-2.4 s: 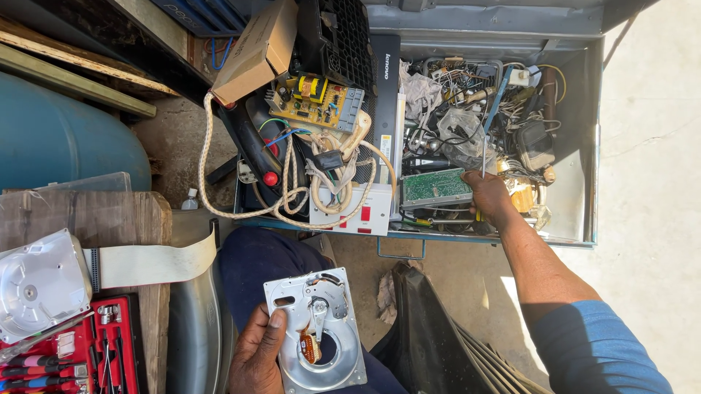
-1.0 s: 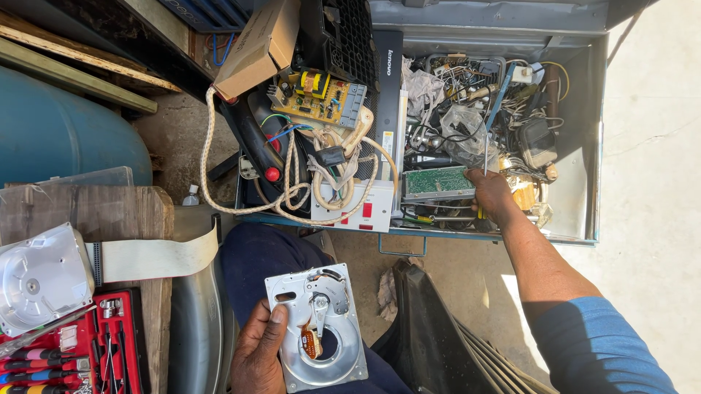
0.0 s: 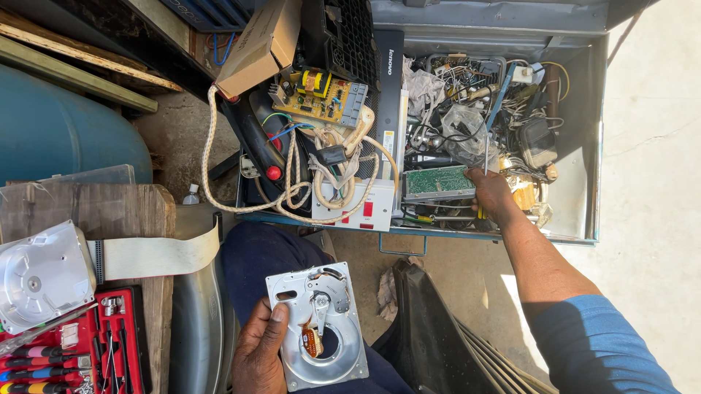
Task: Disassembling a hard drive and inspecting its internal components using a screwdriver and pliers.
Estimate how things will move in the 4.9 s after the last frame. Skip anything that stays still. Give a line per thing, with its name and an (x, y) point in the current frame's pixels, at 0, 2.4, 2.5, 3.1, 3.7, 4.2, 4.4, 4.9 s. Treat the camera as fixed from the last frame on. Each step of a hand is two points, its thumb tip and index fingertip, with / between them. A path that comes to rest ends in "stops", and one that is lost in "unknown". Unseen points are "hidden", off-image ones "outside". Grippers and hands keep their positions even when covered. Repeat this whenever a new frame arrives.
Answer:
hard drive with green circuit board: (439, 183) outside outside outside outside outside outside outside
open silver hard drive chassis: (318, 326) outside outside outside outside outside outside outside
yellow and black screwdriver: (486, 169) (171, 386) (172, 373) outside outside outside outside outside
left hand: (279, 307)/(289, 290) outside outside outside outside outside outside outside
right hand: (467, 170)/(470, 181) outside/(142, 375) outside/(162, 360) outside outside outside outside outside

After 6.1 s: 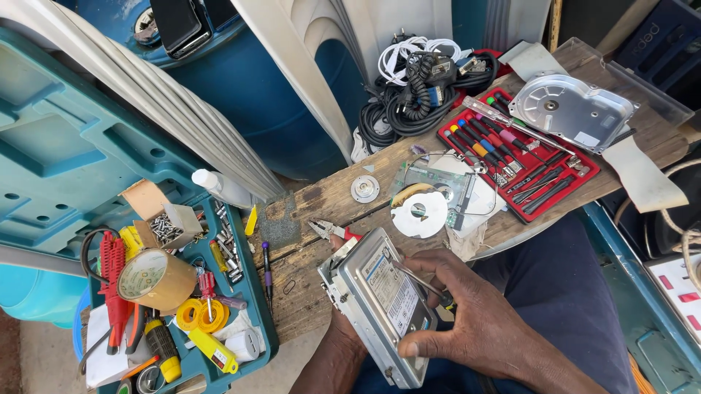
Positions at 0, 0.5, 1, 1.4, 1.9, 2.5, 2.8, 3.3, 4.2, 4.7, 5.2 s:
hard drive with green circuit board: (386, 304) (387, 308) (389, 312) (388, 313) (404, 310) (422, 289) (412, 288) (411, 289) (411, 289) (411, 288) (438, 253)
open silver hard drive chassis: (348, 310) (341, 311) (342, 313) (341, 311) (375, 297) (383, 298) (365, 295) (365, 296) (365, 299) (365, 298) (319, 286)
yellow and black screwdriver: (438, 294) (444, 284) (446, 292) (451, 295) (446, 306) (478, 339) (477, 298) (474, 297) (473, 299) (473, 299) (503, 252)
left hand: (320, 273)/(358, 276) (326, 271)/(369, 277) (327, 260)/(387, 268) (322, 253)/(397, 265) (326, 245)/(365, 250) (333, 242)/(371, 237) (319, 241)/(364, 245) (320, 241)/(362, 243) (321, 241)/(363, 244) (322, 241)/(361, 248) (289, 237)/(321, 258)
right hand: (403, 344)/(403, 263) (400, 325)/(409, 267) (409, 309)/(425, 297) (417, 298)/(427, 302) (422, 323)/(398, 282) (473, 276)/(432, 295) (464, 274)/(441, 279) (463, 274)/(439, 277) (462, 275)/(443, 283) (465, 275)/(444, 285) (473, 256)/(471, 240)

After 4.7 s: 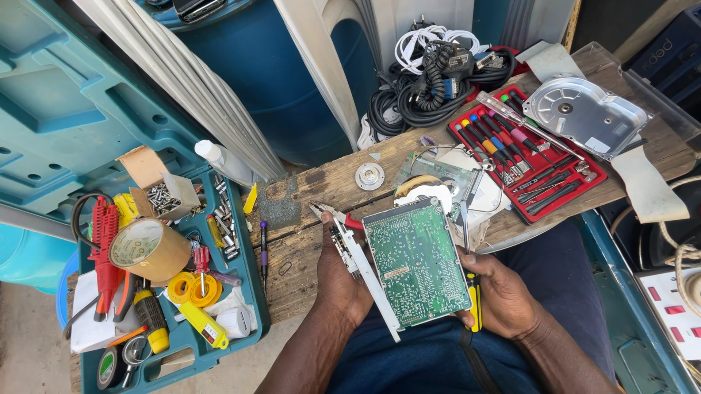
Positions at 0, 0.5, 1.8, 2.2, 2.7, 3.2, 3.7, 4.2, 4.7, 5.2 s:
hard drive with green circuit board: (416, 264) (446, 231) (286, 245) (286, 245) (286, 245) (280, 239) (279, 252) (302, 259) stops
open silver hard drive chassis: (364, 276) (319, 260) (363, 239) (377, 234) (402, 234) (439, 239) (441, 240) (451, 235) (447, 241) (421, 253)
yellow and black screwdriver: (471, 285) (504, 242) (428, 242) (441, 237) (459, 233) (498, 232) (499, 233) (512, 225) (506, 227) (470, 238)
red-handled pliers: (345, 220) (345, 220) (345, 220) (345, 220) (345, 220) (345, 220) (345, 220) (364, 240) (352, 231) (352, 231)
left hand: (325, 215)/(363, 225) (292, 209)/(323, 232) (326, 206)/(338, 217) (342, 218)/(335, 198) (385, 241)/(383, 218) (376, 251)/(341, 210) (350, 261)/(325, 229) (352, 227)/(357, 219) (249, 216)/(260, 201) (249, 237)/(266, 217)
right hand: (465, 260)/(443, 270) (475, 243)/(473, 228) (394, 239)/(390, 228) (409, 234)/(409, 224) (427, 234)/(427, 226) (463, 236)/(463, 222) (467, 234)/(468, 219) (479, 230)/(479, 212) (473, 233)/(473, 215) (439, 246)/(437, 229)

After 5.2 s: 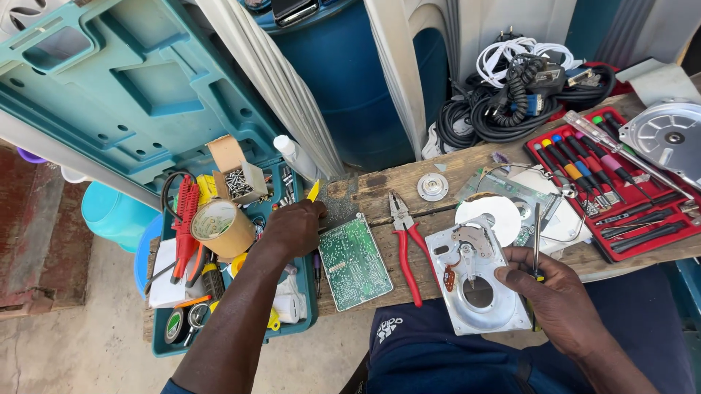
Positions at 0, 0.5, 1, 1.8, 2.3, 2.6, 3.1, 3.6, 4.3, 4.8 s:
hard drive with green circuit board: (354, 264) (354, 264) (354, 264) (354, 264) (354, 264) (354, 264) (354, 264) (354, 264) (354, 264) (365, 252)
open silver hard drive chassis: (479, 277) (468, 275) (466, 281) (472, 291) (475, 288) (476, 289) (476, 284) (472, 283) (496, 290) (477, 256)
yellow and black screwdriver: (537, 271) (530, 272) (518, 274) (516, 279) (516, 279) (516, 280) (509, 276) (504, 272) (507, 267) (530, 263)
small purple and black precision screwdriver: (318, 265) (318, 265) (318, 265) hidden hidden (343, 323) (342, 332) (388, 236) (674, 143) (642, 157)
left hand: (308, 234)/(325, 216) (311, 252)/(321, 238) (323, 311)/(323, 267) (336, 297)/(325, 225) (341, 289)/(336, 227) (327, 283)/(334, 235) (326, 293)/(328, 241) (350, 237)/(349, 226) (595, 146)/(577, 120) (396, 277)/(390, 241)
right hand: (500, 273)/(500, 255) (498, 268)/(497, 252) (485, 279)/(483, 262) (484, 285)/(482, 268) (484, 284)/(482, 267) (481, 284)/(478, 268) (475, 277)/(475, 265) (474, 276)/(472, 264) (480, 273)/(478, 259) (499, 256)/(499, 243)

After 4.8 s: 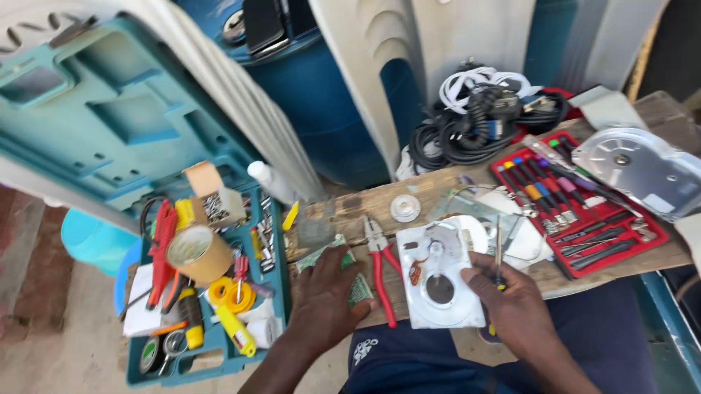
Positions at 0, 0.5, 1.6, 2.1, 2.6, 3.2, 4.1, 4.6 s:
hard drive with green circuit board: (334, 274) (313, 277) (315, 291) stops
open silver hard drive chassis: (439, 276) (454, 281) (382, 272) (393, 279) (362, 249) stops
yellow and black screwdriver: (497, 279) (516, 284) (414, 261) (546, 229) (543, 250) (533, 257) (602, 262) (697, 237)
red-handled pliers: (382, 264) (382, 264) (323, 277) (315, 274) stops
shiny hard drive platter: (466, 232) (466, 232) (466, 232) (466, 232) (471, 244) (394, 273) (391, 273) (386, 272)
left hand: (370, 297)/(364, 261) (372, 295)/(360, 285) (315, 287)/(311, 253) (392, 269)/(385, 240) (473, 274)/(472, 210) (365, 258)/(396, 242) (354, 257)/(399, 240) (350, 256)/(393, 239)
right hand: (468, 273)/(468, 260) (485, 280)/(487, 259) (403, 264)/(408, 259) (523, 234)/(522, 225) (519, 245)/(515, 236) (523, 263)/(523, 247) (570, 236)/(573, 235) (654, 213)/(651, 212)

